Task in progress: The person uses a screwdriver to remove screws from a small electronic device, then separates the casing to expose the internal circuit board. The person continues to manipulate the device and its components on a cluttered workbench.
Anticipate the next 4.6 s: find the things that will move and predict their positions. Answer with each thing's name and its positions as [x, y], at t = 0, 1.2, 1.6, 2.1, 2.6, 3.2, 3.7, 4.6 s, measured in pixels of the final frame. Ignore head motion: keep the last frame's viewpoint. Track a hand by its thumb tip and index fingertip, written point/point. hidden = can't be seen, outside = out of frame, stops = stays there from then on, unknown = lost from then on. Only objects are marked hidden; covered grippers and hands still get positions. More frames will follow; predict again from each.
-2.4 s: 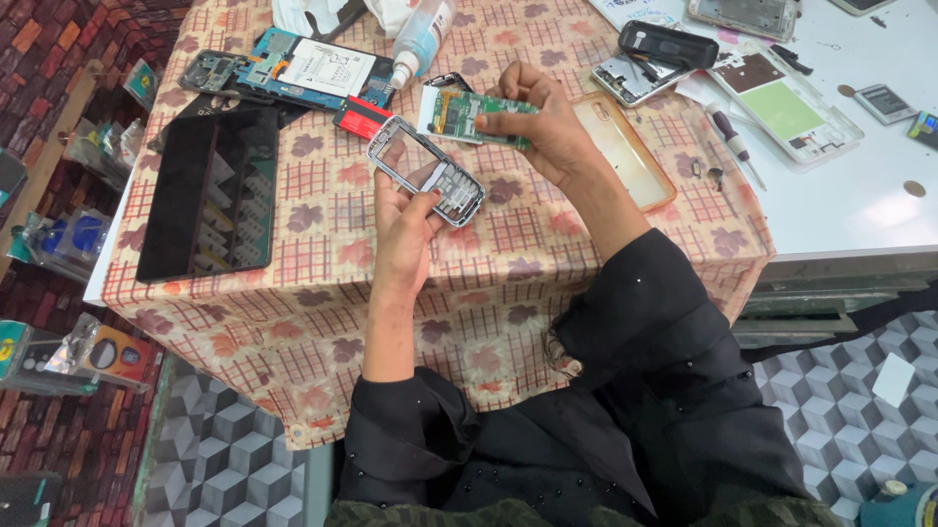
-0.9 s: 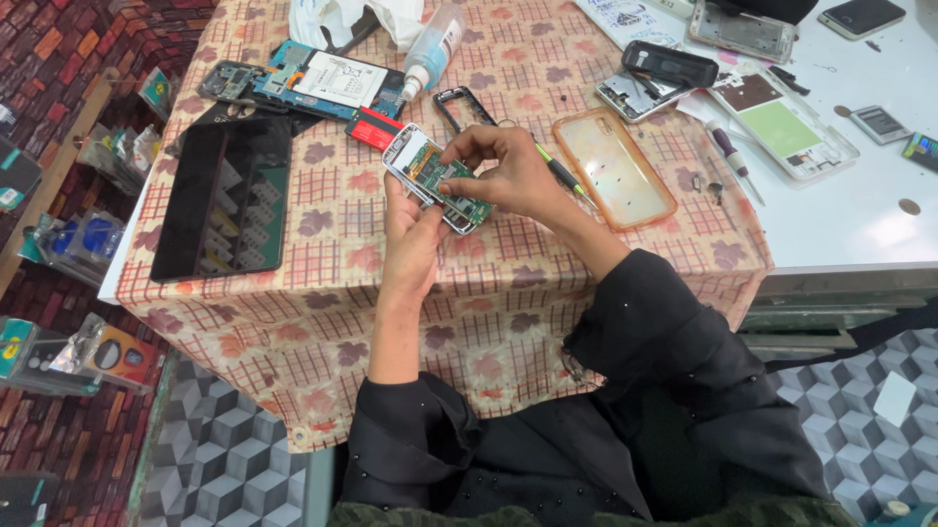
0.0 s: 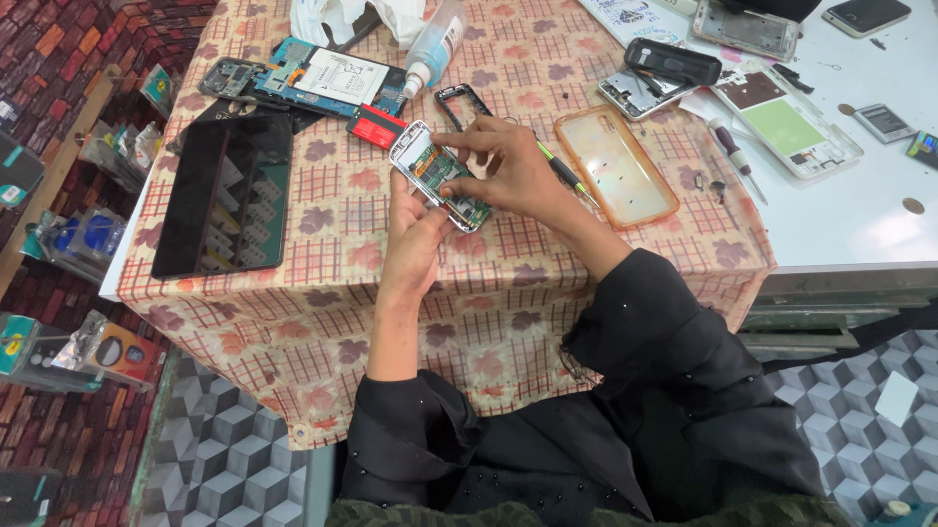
silver phone front casing: [438, 179] [447, 183] [459, 186] [467, 188] [470, 190] [463, 183] [453, 176] [430, 170]
green circuit board with display: [443, 179] [450, 184] [462, 188] [470, 189] [473, 191] [465, 186] [455, 179] [436, 172]
left hand: [447, 204]/[414, 146] [459, 194]/[427, 141] [467, 205]/[449, 155] [476, 209]/[458, 162] [477, 212]/[463, 167] [465, 209]/[446, 172] [462, 196]/[439, 149] [444, 203]/[397, 148]
right hand: [445, 196]/[433, 137] [463, 147]/[450, 129] [471, 161]/[472, 155] [479, 165]/[494, 159] [478, 159]/[496, 160] [482, 152]/[481, 147] [466, 149]/[467, 131] [450, 185]/[448, 151]

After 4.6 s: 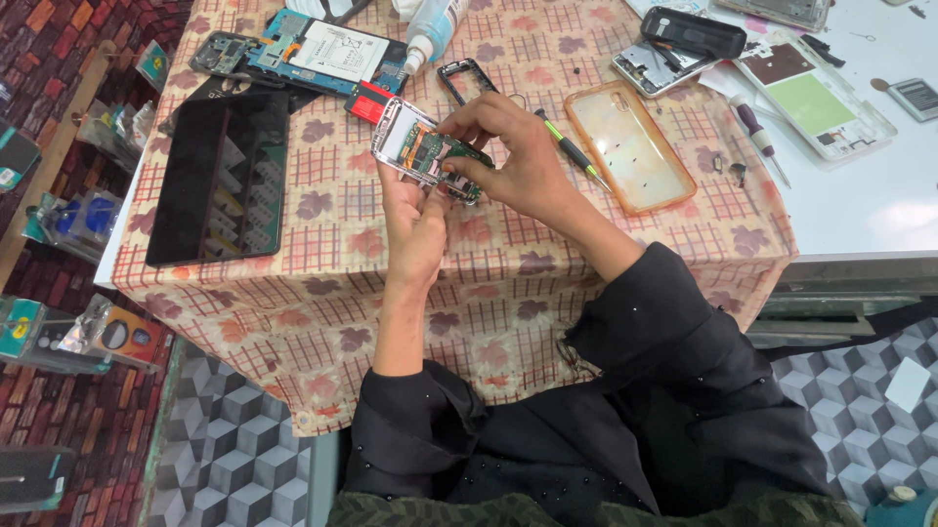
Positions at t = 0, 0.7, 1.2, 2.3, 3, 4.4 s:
silver phone front casing: [429, 152] [432, 152] [434, 154] [432, 156] [409, 154] [413, 138]
green circuit board with display: [435, 154] [438, 155] [440, 157] [436, 158] [415, 154] [416, 139]
left hand: [444, 187]/[395, 129] [447, 188]/[405, 126] [448, 191]/[407, 128] [454, 177]/[407, 125] [425, 171]/[377, 125] [450, 174]/[405, 127]
right hand: [450, 168]/[447, 132] [455, 157]/[449, 125] [460, 152]/[450, 126] [457, 144]/[443, 129] [481, 169]/[449, 130] [471, 181]/[465, 136]

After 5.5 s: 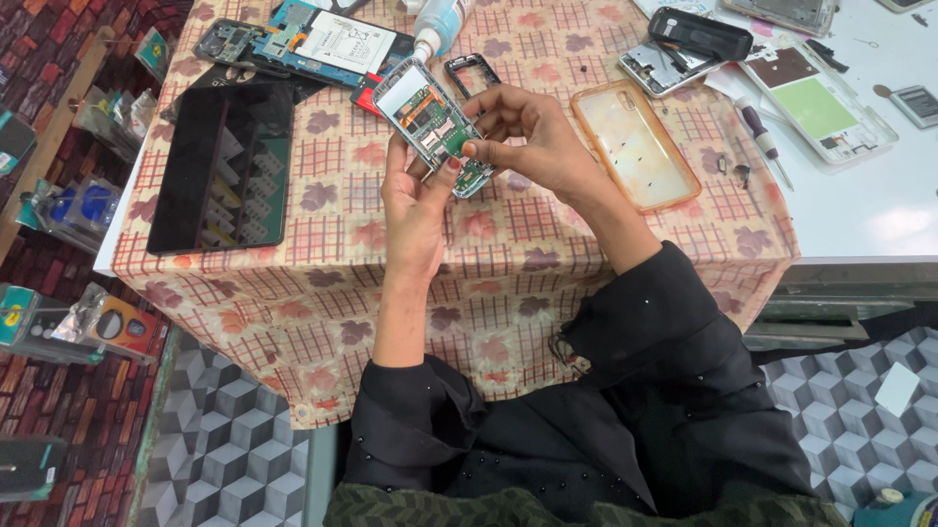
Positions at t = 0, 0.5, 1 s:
left hand: [457, 162]/[418, 110] [476, 183]/[428, 114] [442, 152]/[433, 120]
right hand: [467, 151]/[464, 116] [471, 140]/[457, 93] [466, 154]/[460, 109]

